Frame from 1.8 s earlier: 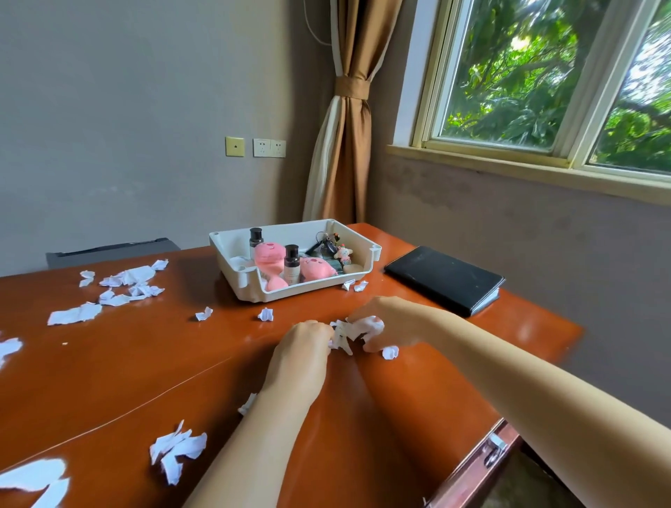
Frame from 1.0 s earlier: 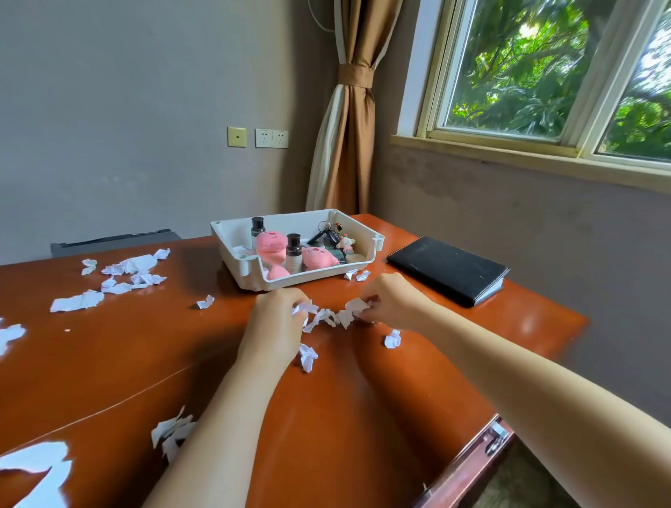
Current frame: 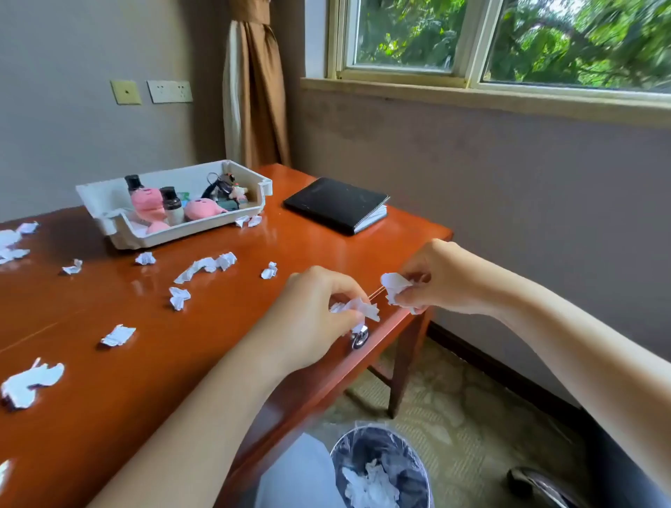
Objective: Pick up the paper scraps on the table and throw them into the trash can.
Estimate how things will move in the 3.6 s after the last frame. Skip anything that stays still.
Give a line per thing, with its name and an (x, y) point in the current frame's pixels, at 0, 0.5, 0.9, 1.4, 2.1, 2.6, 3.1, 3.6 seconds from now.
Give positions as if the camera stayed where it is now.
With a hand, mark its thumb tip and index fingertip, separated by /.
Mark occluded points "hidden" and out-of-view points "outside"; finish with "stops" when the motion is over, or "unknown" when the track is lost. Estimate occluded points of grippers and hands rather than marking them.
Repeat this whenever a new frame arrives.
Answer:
small bunch of white paper scraps: (356, 309) (399, 409) (386, 445) (385, 458) hidden hidden hidden hidden
small bunch of white paper scraps: (398, 288) (428, 396) (404, 438) (399, 472) hidden hidden hidden hidden
bunch of torn white paper scraps: (207, 266) (207, 266) (207, 266) (207, 266) (207, 266) (207, 266) (207, 266) (194, 275)
left hand: (362, 308)/(374, 313) (394, 405)/(407, 421) (379, 446)/(393, 457) (387, 459)/(388, 442) (400, 418)/(400, 403) (284, 342)/(296, 327) (79, 460)/(93, 345) (92, 354)/(66, 298)
right hand: (397, 298)/(411, 311) (435, 406)/(447, 413) (416, 448)/(425, 444) (395, 475)/(398, 477) (414, 398)/(407, 389) (319, 319)/(312, 314) (224, 297)/(243, 258) (164, 311)/(170, 267)

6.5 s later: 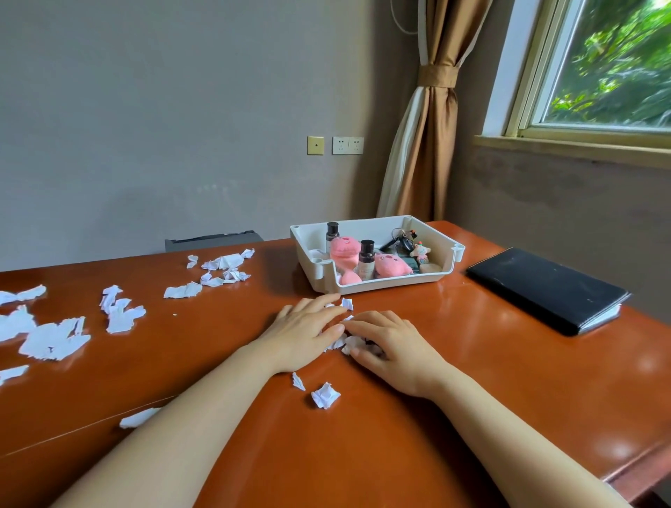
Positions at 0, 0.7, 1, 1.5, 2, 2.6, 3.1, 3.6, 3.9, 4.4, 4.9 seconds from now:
crumpled white paper scraps: (325, 396) (325, 396) (325, 396) (307, 374) (309, 361) (316, 355) (331, 360) (326, 357) (322, 360) (382, 378) (563, 469)
bunch of torn white paper scraps: (359, 345) (369, 338) (372, 340) (356, 348) (343, 351) (339, 348) (366, 340) (394, 364) (388, 369) (435, 371) (603, 429)
left hand: (344, 319)/(353, 301) (349, 315)/(359, 301) (335, 328)/(347, 326) (330, 379)/(334, 325) (320, 379)/(324, 320) (323, 355)/(315, 363) (321, 349)/(316, 357) (322, 351)/(314, 361) (316, 354)/(310, 365) (374, 372)/(368, 383) (544, 465)/(541, 493)
right hand: (349, 345)/(338, 324) (356, 340)/(353, 331) (359, 338)/(356, 329) (344, 348)/(353, 311) (326, 361)/(353, 353) (332, 347)/(329, 344) (365, 338)/(360, 349) (391, 373)/(384, 361) (389, 368)/(386, 372) (442, 368)/(428, 372) (595, 431)/(583, 429)

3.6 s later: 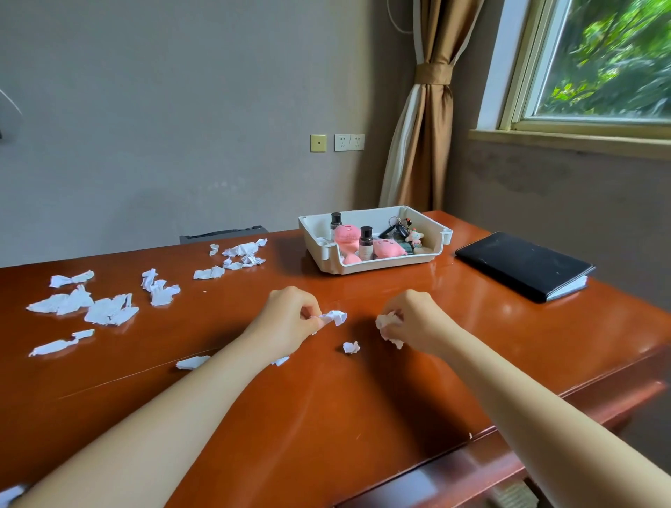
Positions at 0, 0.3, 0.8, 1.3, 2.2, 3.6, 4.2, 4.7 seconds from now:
crumpled white paper scraps: (332, 317) (330, 318) (375, 325) (506, 381) outside hidden hidden hidden
bunch of torn white paper scraps: (389, 326) (384, 330) (422, 328) (549, 361) outside hidden hidden hidden
small bunch of white paper pieces: hidden hidden (352, 348) (352, 348) (352, 348) (352, 348) (352, 348) (301, 353)
left hand: (329, 313)/(323, 321) (325, 314)/(320, 322) (370, 321)/(366, 330) (495, 381)/(491, 398) outside outside (336, 406)/(344, 375) (228, 401)/(235, 364)
right hand: (386, 331)/(381, 323) (384, 328)/(382, 331) (426, 323)/(415, 327) (537, 359)/(530, 360) outside (579, 502)/(557, 495) (392, 372)/(396, 332) (324, 345)/(331, 313)

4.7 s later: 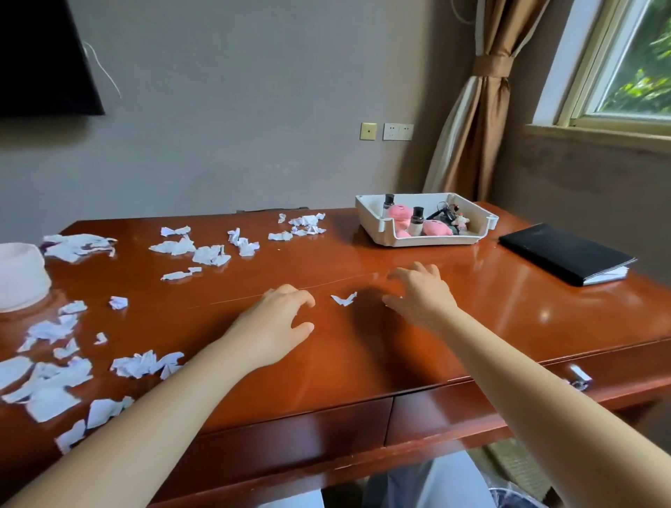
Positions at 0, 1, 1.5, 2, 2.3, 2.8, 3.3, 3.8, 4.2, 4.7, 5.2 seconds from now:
wad of white paper scraps: (145, 364) (202, 365) (207, 350) (199, 346) (207, 343) (206, 338) (197, 337) (226, 310) (363, 335) (523, 455) outside
small bunch of white paper pieces: (363, 299) (281, 298) (261, 313) (261, 313) (251, 312) (225, 319) (216, 321) (281, 294) (404, 313) (577, 441) outside
left hand: (316, 317)/(318, 295) (215, 364)/(170, 315) (204, 341)/(206, 304) (205, 348)/(180, 307) (203, 340)/(204, 310) (201, 322)/(194, 334) (194, 327)/(195, 328) (222, 300)/(229, 294) (371, 334)/(381, 335) (543, 454)/(539, 460) (558, 497)/(548, 507)
right hand: (383, 293)/(388, 271) (268, 307)/(273, 291) (276, 304)/(275, 283) (287, 310)/(310, 299) (242, 320)/(255, 305) (221, 321)/(209, 304) (225, 316)/(215, 323) (284, 291)/(272, 288) (406, 314)/(398, 311) (583, 441)/(569, 435) outside

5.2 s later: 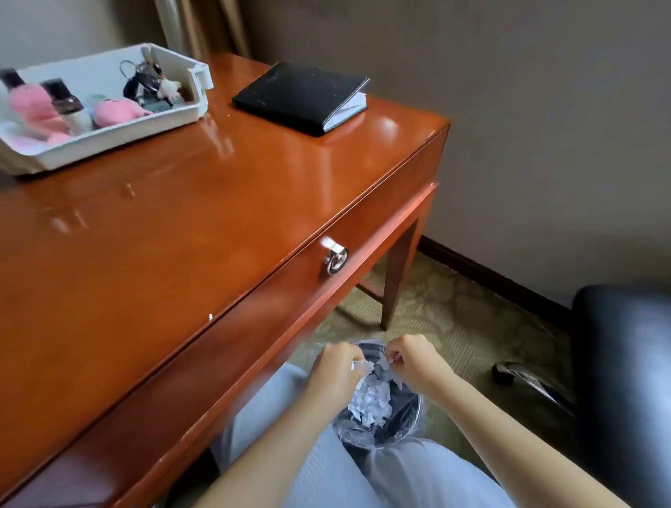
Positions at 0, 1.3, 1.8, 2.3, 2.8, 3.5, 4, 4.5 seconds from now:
left hand: (363, 359)/(358, 373) (340, 374)/(348, 359) outside unknown
right hand: (401, 358)/(391, 365) (367, 333)/(358, 323) (60, 375)/(51, 355) outside unknown

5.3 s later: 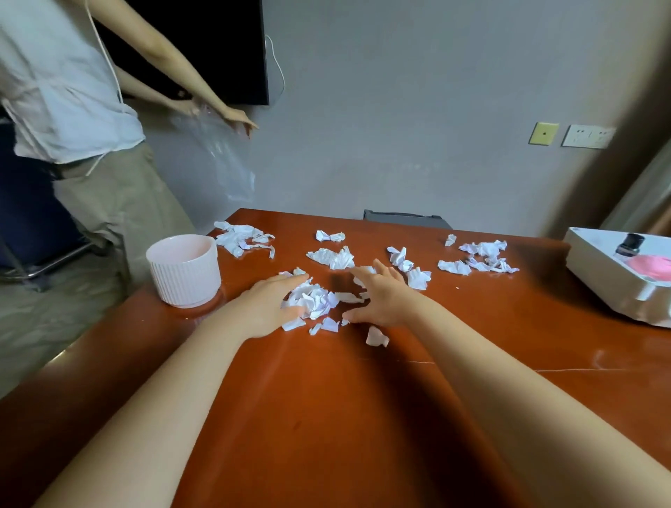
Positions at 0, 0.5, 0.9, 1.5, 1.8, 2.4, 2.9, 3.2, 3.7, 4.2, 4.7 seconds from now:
bunch of large white paper scraps: (309, 299) (315, 303) (315, 299) (307, 292) (309, 286) (376, 297) (609, 395) outside outside outside outside
clump of crumpled white paper: (364, 277) (345, 295) (347, 300) (329, 301) (336, 295) (445, 270) outside outside outside outside outside
left hand: (303, 305)/(308, 268) (304, 294)/(312, 279) (298, 294)/(307, 283) (296, 286)/(292, 291) (295, 284)/(293, 288) (386, 294)/(368, 313) outside outside outside outside outside
right hand: (341, 314)/(349, 268) (339, 307)/(330, 285) (345, 292)/(338, 297) (324, 317)/(325, 316) (329, 301)/(328, 300) (418, 280)/(439, 284) outside outside outside outside outside

